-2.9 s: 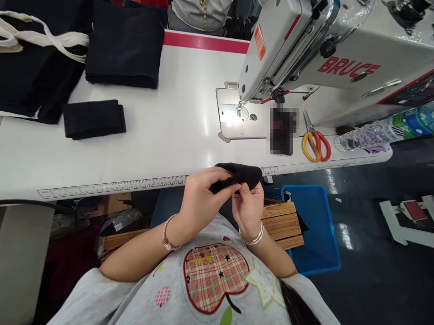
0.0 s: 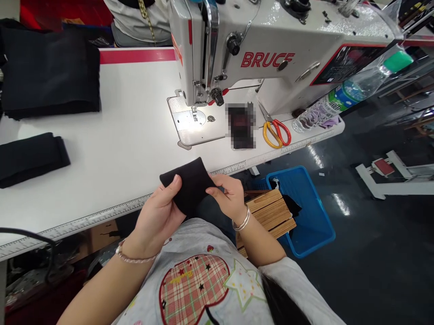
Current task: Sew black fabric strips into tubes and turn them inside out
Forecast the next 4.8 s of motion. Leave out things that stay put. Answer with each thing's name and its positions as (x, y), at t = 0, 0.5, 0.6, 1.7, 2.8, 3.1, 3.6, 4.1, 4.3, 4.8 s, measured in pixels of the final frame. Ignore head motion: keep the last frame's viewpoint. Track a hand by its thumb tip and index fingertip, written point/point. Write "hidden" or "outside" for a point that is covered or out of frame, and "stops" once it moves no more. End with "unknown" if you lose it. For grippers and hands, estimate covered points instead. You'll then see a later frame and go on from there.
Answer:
small black fabric tube: (189, 184) (185, 174) (188, 173) (173, 167) (173, 163) (180, 161) (189, 179) (191, 191) (187, 193) (188, 199)
left hand: (181, 172)/(193, 165) (167, 161)/(184, 155) (169, 160)/(185, 156) (149, 151)/(178, 146) (150, 145)/(181, 137) (152, 143)/(184, 133) (202, 209)/(215, 190) (202, 210)/(220, 193) (202, 210)/(218, 192) (201, 207)/(215, 181)
right hand: (207, 187)/(207, 193) (205, 173)/(206, 176) (207, 167)/(207, 173) (183, 181)/(196, 179) (178, 177)/(195, 179) (170, 185)/(194, 174) (226, 166)/(201, 164) (191, 170)/(203, 184) (184, 177)/(199, 185) (184, 177)/(202, 196)

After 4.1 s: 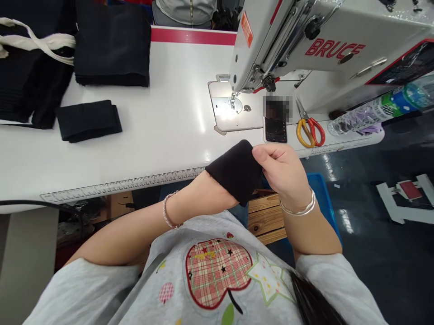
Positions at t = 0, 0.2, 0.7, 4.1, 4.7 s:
small black fabric tube: (237, 171) (235, 172) (237, 176) (238, 182) (244, 185)
left hand: (242, 191)/(266, 177) (244, 190)/(263, 176) (242, 188)/(263, 164) (235, 193)/(247, 181) (235, 199)/(247, 192)
right hand: (251, 148)/(249, 166) (242, 154)/(248, 166) (252, 152)/(254, 175) (229, 177)/(242, 180) (245, 165)/(249, 176)

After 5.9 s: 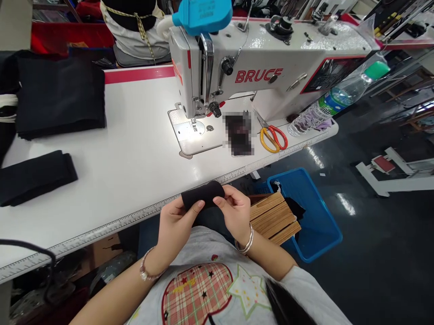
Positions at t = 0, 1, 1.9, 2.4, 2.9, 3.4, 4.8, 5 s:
small black fabric tube: (203, 195) (204, 194) (200, 197) (194, 192) (198, 189) (201, 188) (197, 186) (195, 185)
left hand: (203, 201)/(204, 197) (205, 203)/(202, 200) (195, 198)/(193, 194) (188, 184)/(189, 182) (194, 186)/(192, 183) (206, 194)/(199, 188) (201, 190)/(196, 189) (195, 180)/(194, 183)
right hand: (212, 197)/(214, 198) (205, 203)/(211, 196) (206, 206)/(208, 200) (205, 189)/(219, 201) (204, 183)/(205, 193) (207, 183)/(206, 186) (201, 188)/(205, 189) (204, 180)/(210, 190)

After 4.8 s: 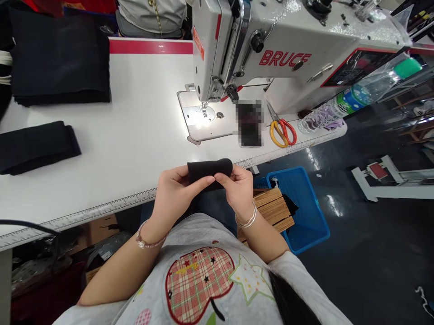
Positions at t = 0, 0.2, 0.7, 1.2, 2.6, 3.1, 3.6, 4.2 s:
small black fabric tube: (209, 172) (206, 170) (206, 162) (204, 162) (193, 149) (183, 152) (184, 150) (187, 155)
left hand: (214, 175)/(207, 174) (208, 165)/(205, 168) (199, 153)/(201, 164) (200, 156)/(202, 165) (200, 165)/(197, 164) (179, 164)/(184, 168) (173, 155)/(175, 160) (171, 163)/(185, 163)
right hand: (213, 174)/(215, 175) (217, 166)/(219, 177) (216, 144)/(221, 160) (211, 145)/(214, 156) (206, 165)/(197, 145) (208, 160)/(188, 150) (208, 161)/(185, 151) (202, 162)/(189, 160)

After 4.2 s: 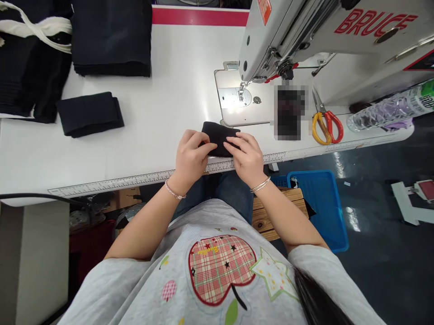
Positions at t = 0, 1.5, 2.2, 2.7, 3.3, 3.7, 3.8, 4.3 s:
left hand: (204, 145)/(217, 148) (209, 158)/(219, 151) (210, 158)/(218, 150) (209, 157)/(216, 150) (208, 157)/(216, 151) (205, 161)/(216, 152) (205, 165)/(215, 153) (216, 156)/(211, 159)
right hand: (234, 149)/(220, 145) (225, 152)/(216, 150) (223, 153)/(217, 151) (228, 153)/(217, 149) (221, 150)/(213, 150) (225, 157)/(214, 150) (226, 157)/(214, 151) (227, 165)/(217, 152)

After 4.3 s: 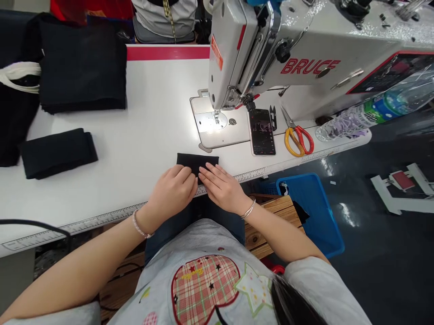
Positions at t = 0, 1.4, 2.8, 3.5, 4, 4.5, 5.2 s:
left hand: (196, 180)/(191, 184) (204, 184)/(207, 160) (204, 179)/(205, 160) (207, 183)/(206, 159) (207, 184)/(204, 159) (208, 187)/(204, 160) (202, 182)/(204, 165)
right hand: (208, 187)/(197, 176) (215, 183)/(216, 165) (210, 181)/(212, 159) (215, 171)/(209, 159) (214, 171)/(206, 155) (213, 187)/(204, 171) (211, 182)/(204, 174)

